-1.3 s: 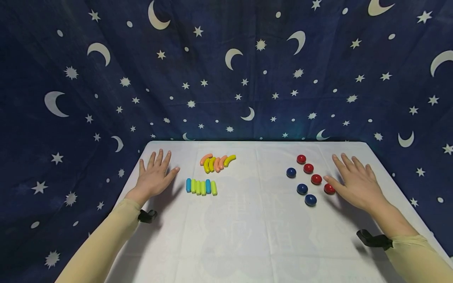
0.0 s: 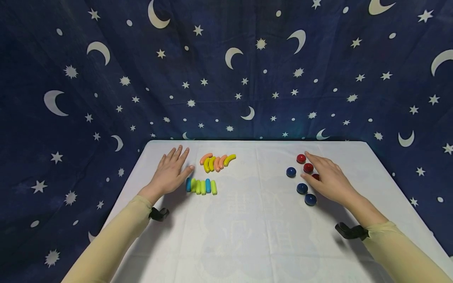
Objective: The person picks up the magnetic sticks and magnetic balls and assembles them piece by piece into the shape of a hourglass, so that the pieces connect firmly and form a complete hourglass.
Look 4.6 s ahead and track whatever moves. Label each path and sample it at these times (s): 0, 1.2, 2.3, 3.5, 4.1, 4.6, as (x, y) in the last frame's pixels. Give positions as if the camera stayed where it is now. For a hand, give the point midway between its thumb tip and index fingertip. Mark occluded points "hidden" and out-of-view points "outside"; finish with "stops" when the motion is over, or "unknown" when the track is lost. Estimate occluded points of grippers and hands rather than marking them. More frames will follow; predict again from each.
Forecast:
pink curved magnetic stick: (205, 157) (205, 157) (205, 157) (203, 158) (206, 153) (240, 185)
left hand: (191, 158) (194, 160) (203, 158) (200, 163) (203, 157) (236, 189)
right hand: (306, 164) (300, 168) (283, 185) (297, 170) stops

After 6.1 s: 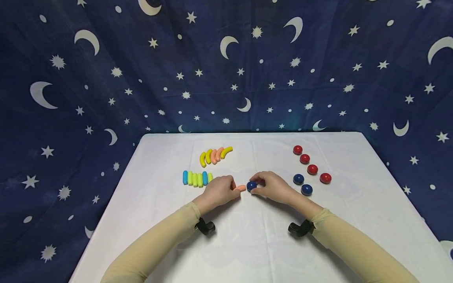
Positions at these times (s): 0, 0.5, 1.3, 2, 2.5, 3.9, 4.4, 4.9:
pink curved magnetic stick: (239, 189) (238, 188) (241, 201) (236, 206) stops
blue magnetic ball: (252, 186) (250, 185) (246, 185) (242, 191) stops
yellow curved magnetic stick: (226, 150) (226, 150) (226, 150) (226, 150) (226, 152) (234, 159) (249, 170) (253, 181)
right hand: (252, 187) (251, 186) (247, 185) (238, 155) (228, 150) (240, 161) (256, 173) (260, 183)

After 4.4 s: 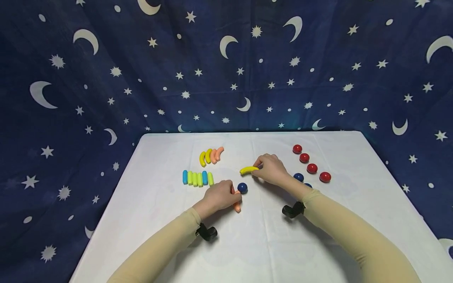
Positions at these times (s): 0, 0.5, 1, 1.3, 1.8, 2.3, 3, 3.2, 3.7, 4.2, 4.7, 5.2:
pink curved magnetic stick: (237, 204) (236, 203) (237, 210) (241, 213) (240, 215) (229, 214) (228, 215) (226, 215) (226, 215) (227, 214) (228, 214) (231, 217)
blue magnetic ball: (242, 188) (241, 188) (238, 190) (238, 197) (237, 200) (227, 197) (225, 199) stops
yellow curved magnetic stick: (248, 169) (253, 180) (248, 181) (243, 182) (242, 184) (235, 184) (231, 183) stops
blue magnetic ball: (299, 178) (299, 178) (299, 178) (299, 178) (299, 178) (299, 178) (299, 178) (298, 178) (298, 178) (255, 183) (244, 182) (241, 181)
left hand: (237, 198) (236, 197) (243, 186) (242, 185) (240, 188) (232, 188) stops
right hand: (256, 172) (260, 182) (253, 182) (246, 182) (244, 184) (238, 185) (261, 169) (291, 169) (299, 178) (256, 182) (245, 182) (243, 182)

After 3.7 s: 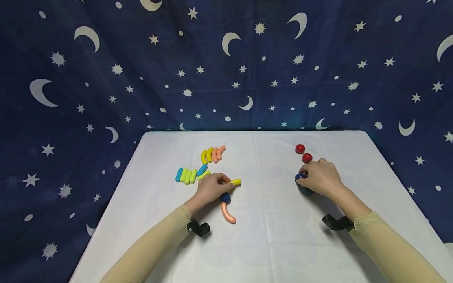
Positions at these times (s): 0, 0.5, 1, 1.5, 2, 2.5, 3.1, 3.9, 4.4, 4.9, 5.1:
pink curved magnetic stick: (227, 215) (228, 214) (228, 214) (231, 217) (232, 221) (232, 222) (233, 222) (232, 222) (234, 220) (237, 228) (238, 230)
blue magnetic ball: (226, 198) (226, 198) (225, 198) (226, 201) (223, 207) (223, 209) (223, 208) (223, 208) (223, 207) (224, 218) (224, 221)
yellow curved magnetic stick: (233, 183) (233, 183) (233, 183) (231, 184) (221, 196) (220, 197) (220, 197) (220, 197) (220, 195) (217, 205) (216, 207)
blue magnetic ball: (300, 178) (256, 183) (245, 182) (243, 181) (232, 182) (232, 184) (232, 184) (231, 184) (230, 183) (226, 192) (223, 193)
pink curved magnetic stick: (220, 152) (220, 152) (220, 152) (220, 152) (220, 152) (220, 152) (222, 158) (244, 176) (243, 179) (237, 183) (235, 184)
right hand: (301, 178) (258, 182) (246, 181) (245, 181) (234, 180) (228, 151) (225, 158) (251, 179) (249, 182) (240, 184) (239, 183)

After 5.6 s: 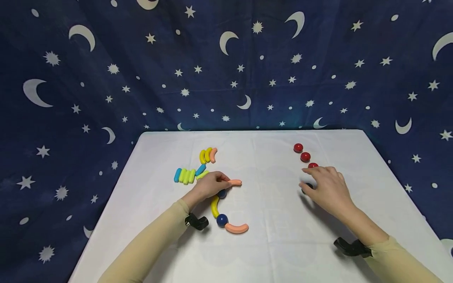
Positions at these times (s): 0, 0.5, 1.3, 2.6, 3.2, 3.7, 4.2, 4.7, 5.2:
pink curved magnetic stick: (236, 230) (237, 229) (237, 229) (244, 228) (255, 202) (252, 198) (251, 194) (250, 191) (252, 189)
blue magnetic ball: (222, 220) (222, 220) (222, 220) (229, 226) (248, 213) (250, 213) (255, 208) (254, 205) (259, 202)
yellow curved magnetic stick: (214, 207) (215, 207) (215, 207) (217, 216) (232, 216) (234, 217) (242, 216) (243, 215) (247, 213)
blue magnetic ball: (222, 193) (222, 194) (222, 193) (219, 200) (222, 203) (224, 204) (227, 208) (227, 209) (232, 208)
pink curved magnetic stick: (234, 183) (233, 183) (233, 183) (224, 186) (224, 188) (226, 190) (225, 196) (226, 195) (231, 193)
blue magnetic ball: (307, 188) (304, 187) (246, 185) (236, 182) (235, 182) (236, 182) (236, 183) (237, 184) (240, 183)
right hand: (303, 178) (304, 189) (247, 186) (249, 228) (257, 200) (256, 200) (253, 194) (252, 193) (255, 190)

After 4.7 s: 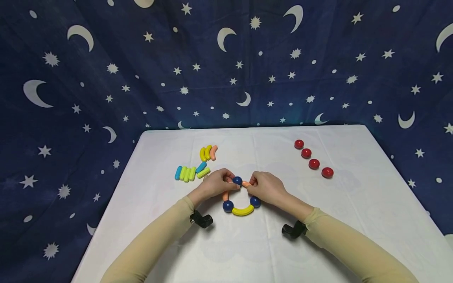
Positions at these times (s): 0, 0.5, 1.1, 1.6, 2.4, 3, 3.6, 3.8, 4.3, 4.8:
pink curved magnetic stick: (250, 188) (252, 186) (253, 185) (256, 184) (260, 185) (261, 192) stops
yellow curved magnetic stick: (243, 211) (248, 209) (248, 210) (246, 206) (243, 202) (240, 205) (240, 206) (238, 200) stops
blue magnetic ball: (228, 206) (232, 205) (233, 205) (232, 198) (232, 191) (231, 193) (231, 192) (233, 186) stops
pink curved magnetic stick: (226, 193) (231, 190) (231, 190) (234, 184) (238, 179) (240, 181) (240, 181) (243, 177) stops
blue magnetic ball: (237, 182) (240, 181) (240, 181) (245, 178) (251, 176) (253, 181) (254, 181) (256, 179) stops
lime green straight magnetic stick: (203, 172) (203, 172) (203, 172) (203, 172) (205, 174) (206, 175) (225, 180) (231, 182) (230, 178) (231, 177)
left hand: (238, 184) (235, 186) (233, 188) (231, 200) (217, 182) (205, 178) (227, 182) (232, 184) (231, 180) (224, 176)
right hand: (253, 190) (255, 187) (254, 186) (261, 199) (261, 200) (261, 198) (256, 181) (258, 180) stops

